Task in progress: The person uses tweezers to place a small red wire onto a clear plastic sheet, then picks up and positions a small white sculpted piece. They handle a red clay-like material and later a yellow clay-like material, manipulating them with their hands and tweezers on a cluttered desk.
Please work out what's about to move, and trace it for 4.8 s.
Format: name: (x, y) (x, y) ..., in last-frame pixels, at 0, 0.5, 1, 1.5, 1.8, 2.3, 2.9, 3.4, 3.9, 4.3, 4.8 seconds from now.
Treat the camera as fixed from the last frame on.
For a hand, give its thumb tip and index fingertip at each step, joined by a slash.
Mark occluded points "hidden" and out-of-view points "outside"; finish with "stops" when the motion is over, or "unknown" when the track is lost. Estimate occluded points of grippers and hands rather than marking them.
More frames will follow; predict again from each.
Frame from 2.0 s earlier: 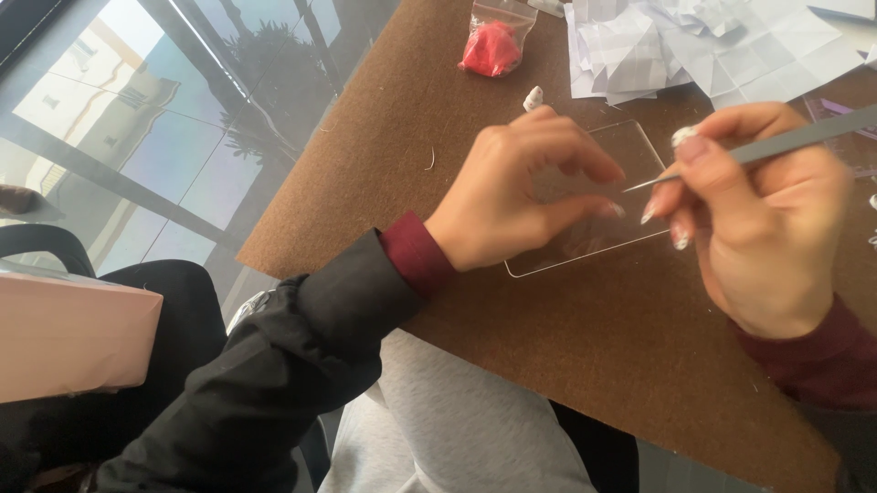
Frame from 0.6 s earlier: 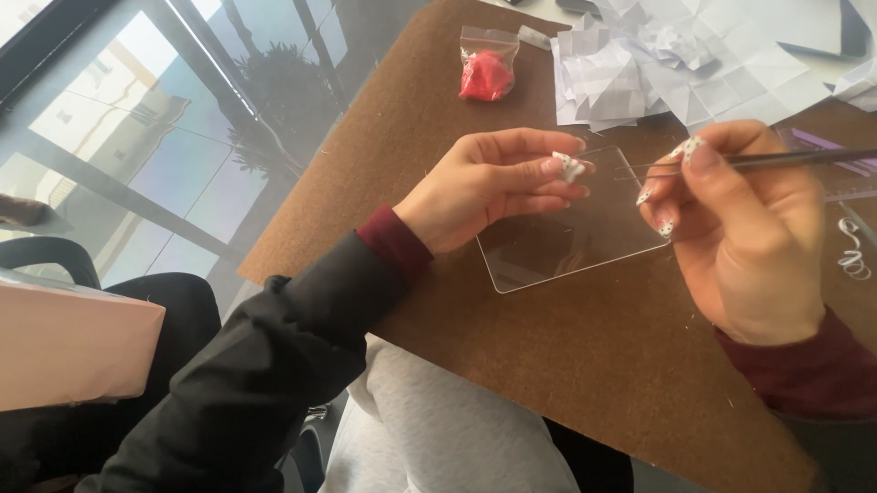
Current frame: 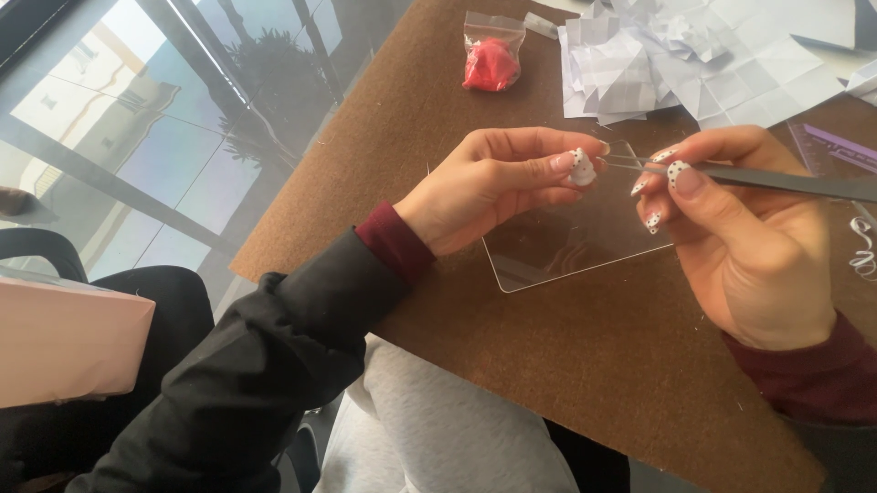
metal tweezers: (754, 178) (750, 185) (744, 186) (732, 190) (725, 191) (724, 195) (722, 206) (754, 174) (758, 171) (768, 173) (715, 180)
left hand: (571, 164)/(599, 151) (572, 161)/(598, 142) (574, 176)/(610, 141) (565, 198)/(612, 142) (566, 198)/(610, 143) (558, 188)/(614, 145) (580, 177)/(610, 151) (555, 189)/(610, 139) (573, 179)/(603, 136) (563, 190)/(608, 134) (574, 205)/(619, 149)
right hand: (678, 180)/(680, 163) (674, 180)/(666, 167) (674, 186)/(659, 168) (658, 193)/(644, 179) (655, 197)/(641, 181) (649, 202)/(639, 185) (640, 207)/(633, 191) (695, 174)/(680, 161) (701, 160)/(707, 165) (700, 168)/(697, 168) (658, 180)/(662, 163)

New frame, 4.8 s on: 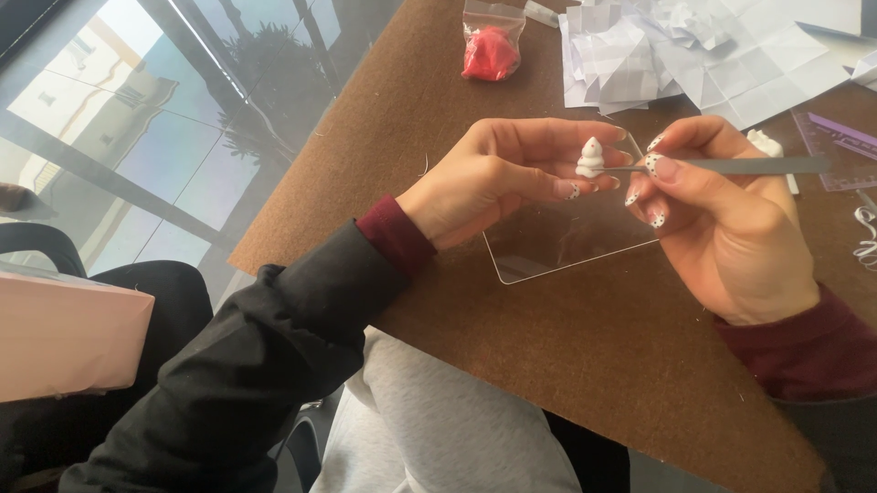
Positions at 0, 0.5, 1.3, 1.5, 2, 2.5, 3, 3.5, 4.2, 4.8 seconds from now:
metal tweezers: (718, 167) (715, 166) (727, 163) (772, 146) (783, 145) (782, 148) (734, 161) (712, 166) (637, 191) hidden
small white sculpted clay tree: (591, 159) (587, 159) (586, 159) (579, 144) (557, 119) (539, 100) (537, 101) (533, 117) (598, 99) (598, 99)
left hand: (574, 193)/(620, 136) (570, 190)/(617, 139) (570, 189)/(615, 140) (580, 150)/(601, 132) (551, 91)/(546, 93) (480, 96)/(481, 91) (540, 92)/(541, 80) (534, 126)/(518, 114) (445, 160)/(449, 166) (224, 84)/(206, 68)
right hand: (660, 168)/(664, 150) (653, 167)/(660, 153) (666, 161)/(673, 144) (717, 134)/(728, 124) (721, 134)/(730, 126) (715, 136)/(725, 127) (671, 155)/(677, 146) (656, 162)/(657, 155) (579, 202)/(576, 203) (653, 181)/(640, 229)

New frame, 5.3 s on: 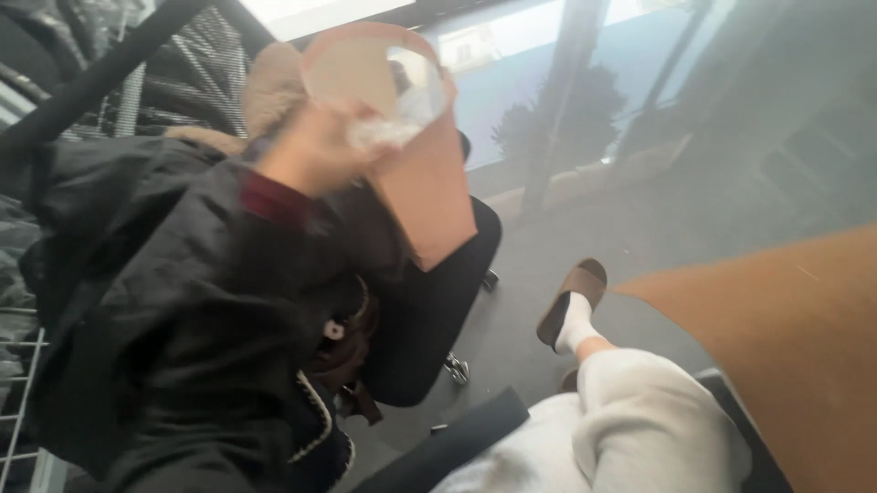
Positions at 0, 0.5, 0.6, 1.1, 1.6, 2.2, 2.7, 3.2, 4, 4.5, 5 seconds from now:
pink paper gift bag: (404, 148) (366, 123) (363, 130) (313, 136) (262, 145) (455, 286) stops
left hand: (395, 146)/(382, 121) (416, 245)/(417, 247) (402, 264)/(413, 273) (403, 208)/(420, 144) (350, 180)/(342, 162) (348, 61)/(316, 73) outside outside outside outside outside

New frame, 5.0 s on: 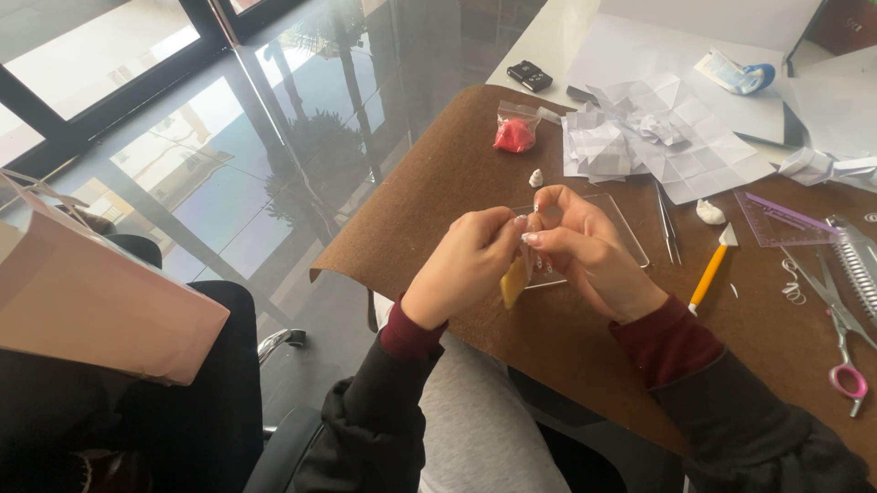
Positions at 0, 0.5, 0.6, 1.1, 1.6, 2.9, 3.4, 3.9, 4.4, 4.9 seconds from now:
clear zip bag of yellow clay: (518, 268) (533, 253) (531, 256) (492, 222) (510, 224) (505, 237) (505, 244) (501, 247) (502, 267) (498, 272)
left hand: (513, 228)/(517, 254) (524, 217)/(532, 248) (525, 217)/(533, 246) (516, 232)/(515, 244) (496, 227)/(496, 197) (489, 232)/(492, 229) (491, 249)/(487, 250) (480, 234)/(486, 229) (490, 245)/(499, 246) (486, 246)/(496, 249)
right hand: (531, 234)/(538, 202) (549, 232)/(552, 194) (549, 231)/(553, 194) (530, 230)/(514, 232) (529, 231)/(527, 228) (529, 234)/(519, 242) (522, 232)/(515, 245) (530, 233)/(510, 235) (515, 254)/(507, 256) (521, 265)/(509, 270)

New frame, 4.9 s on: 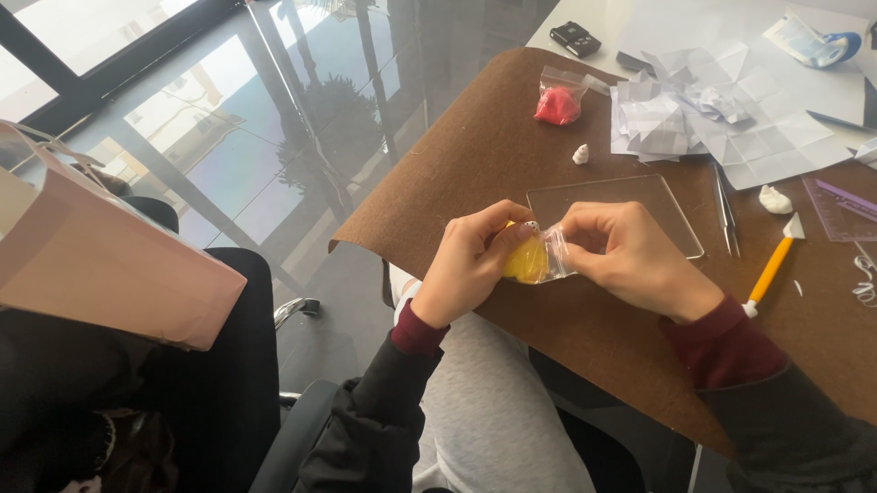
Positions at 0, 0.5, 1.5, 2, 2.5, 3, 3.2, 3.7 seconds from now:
clear zip bag of yellow clay: (536, 255) (533, 235) (527, 229) (529, 230) (531, 230) (531, 230) (532, 229) (537, 241)
left hand: (526, 226)/(536, 229) (510, 209)/(519, 210) (504, 207)/(510, 215) (504, 207)/(509, 215) (504, 207)/(508, 216) (504, 206)/(509, 214) (505, 206)/(511, 215) (560, 221)/(573, 209)
right hand: (561, 248)/(548, 253) (574, 219)/(561, 233) (568, 221)/(564, 212) (580, 215)/(575, 215) (601, 199)/(601, 212) (588, 209)/(579, 208) (576, 223)/(567, 222) (580, 204)/(587, 239)

